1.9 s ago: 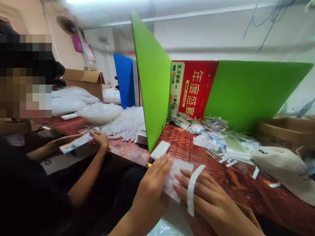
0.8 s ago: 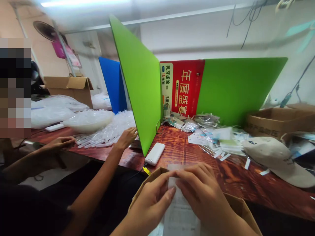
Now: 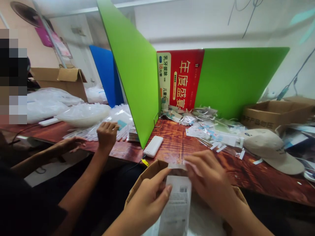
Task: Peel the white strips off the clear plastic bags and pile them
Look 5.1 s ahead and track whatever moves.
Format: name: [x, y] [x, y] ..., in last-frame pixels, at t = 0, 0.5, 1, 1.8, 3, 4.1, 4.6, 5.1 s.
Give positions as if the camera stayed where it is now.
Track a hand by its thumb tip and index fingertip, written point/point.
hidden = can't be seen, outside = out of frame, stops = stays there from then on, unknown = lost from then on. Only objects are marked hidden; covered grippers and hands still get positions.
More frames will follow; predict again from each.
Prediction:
clear plastic bag with printed card: [176, 205] [174, 218] [162, 184] [163, 183] [176, 197] hidden hidden hidden
left hand: [172, 185]/[176, 171] [173, 189]/[179, 173] [155, 167]/[157, 163] [156, 163]/[151, 153] [162, 170]/[164, 165] [152, 166]/[158, 150] unknown
right hand: [192, 160]/[186, 159] [180, 171]/[175, 177] unknown

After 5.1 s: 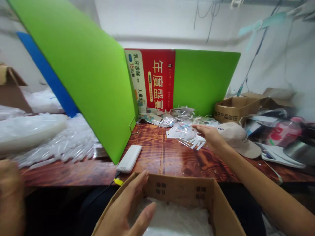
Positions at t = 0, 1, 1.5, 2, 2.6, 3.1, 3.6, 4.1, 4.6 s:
clear plastic bag with printed card: hidden [158, 215] [162, 216] [156, 233] outside outside [144, 224] outside outside
white peel-off strip: hidden [180, 227] [186, 223] [173, 184] [150, 202] [192, 168] hidden hidden hidden
left hand: [149, 200]/[145, 174] [130, 218]/[150, 186] [147, 213]/[153, 193] outside/[173, 208] [155, 227]/[162, 220] [144, 213]/[148, 199] [129, 198]/[129, 183] [142, 207]/[144, 191] [140, 202]/[143, 200]
right hand: [194, 125]/[191, 126] outside/[140, 234] outside/[134, 235] [167, 222]/[159, 212] [158, 210]/[149, 201] [201, 159]/[197, 164] [168, 209]/[174, 218] [173, 192]/[171, 187] [180, 191]/[177, 190]

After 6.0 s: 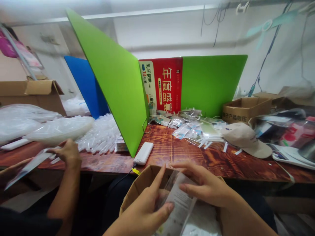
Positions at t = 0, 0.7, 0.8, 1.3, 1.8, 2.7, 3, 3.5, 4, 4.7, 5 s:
clear plastic bag with printed card: [177, 205] [171, 188] [171, 186] [170, 183] [168, 182] [171, 197] [173, 201] [176, 203] [177, 190] [180, 204] [177, 196]
right hand: [178, 187]/[170, 169] [178, 180]/[170, 167] [178, 180]/[170, 168] [175, 179]/[166, 166] [173, 180]/[164, 170] [175, 186]/[166, 180] [174, 187]/[169, 185] [175, 187]/[172, 188] [177, 182]/[173, 184] [177, 186]/[173, 185] [179, 179]/[176, 179]

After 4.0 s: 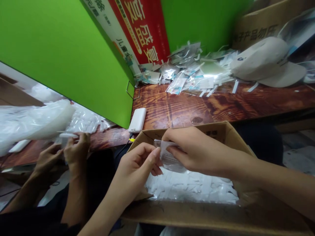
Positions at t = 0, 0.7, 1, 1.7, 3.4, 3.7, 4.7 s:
clear plastic bag with printed card: [171, 157] [176, 173] [170, 167] [169, 177] hidden hidden hidden
clear plastic bag with printed card: hidden hidden hidden hidden [138, 97] [150, 107] [159, 145]
white peel-off strip: hidden hidden hidden hidden hidden [168, 95] [188, 145]
left hand: [161, 149]/[159, 160] [155, 155]/[153, 166] [162, 160]/[164, 156] [171, 171]/[171, 169] [145, 128]/[115, 96] [133, 119]/[134, 87] [134, 151]/[147, 127]
right hand: [171, 148]/[166, 152] [170, 154]/[165, 154] [169, 150]/[166, 149] [166, 153]/[169, 159] [160, 83]/[148, 72] unknown

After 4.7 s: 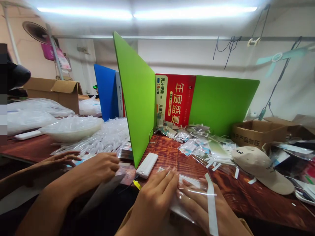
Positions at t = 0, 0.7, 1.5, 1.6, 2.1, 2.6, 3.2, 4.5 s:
clear plastic bag with printed card: [190, 195] [192, 225] [189, 227] [190, 222] [179, 192] [180, 194] [187, 214] [186, 193]
white peel-off strip: [212, 203] [203, 180] [194, 186] [193, 187] [215, 163] hidden hidden hidden
left hand: [166, 193]/[182, 177] [192, 209]/[196, 188] [186, 203]/[194, 195] [186, 199]/[193, 185] [173, 170]/[174, 171] [172, 171]/[171, 173] [179, 180]/[178, 173] [177, 179]/[168, 159]
right hand: [188, 207]/[175, 197] [197, 201]/[189, 203] [195, 184]/[190, 190] [198, 181]/[194, 188] [234, 160]/[234, 165] outside [195, 180]/[190, 174] [213, 180]/[206, 171]

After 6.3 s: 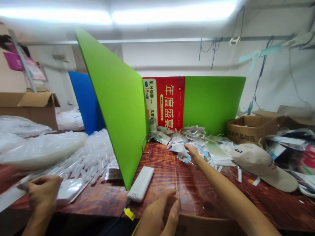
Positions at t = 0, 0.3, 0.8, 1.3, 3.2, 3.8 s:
clear plastic bag with printed card: [182, 152] [176, 160] [179, 215] [185, 224] outside outside
white peel-off strip: hidden hidden [195, 228] [208, 232] [231, 173] outside
right hand: [181, 141]/[181, 140] [189, 151]/[182, 150] outside outside/[168, 225] [240, 164]/[229, 163] outside

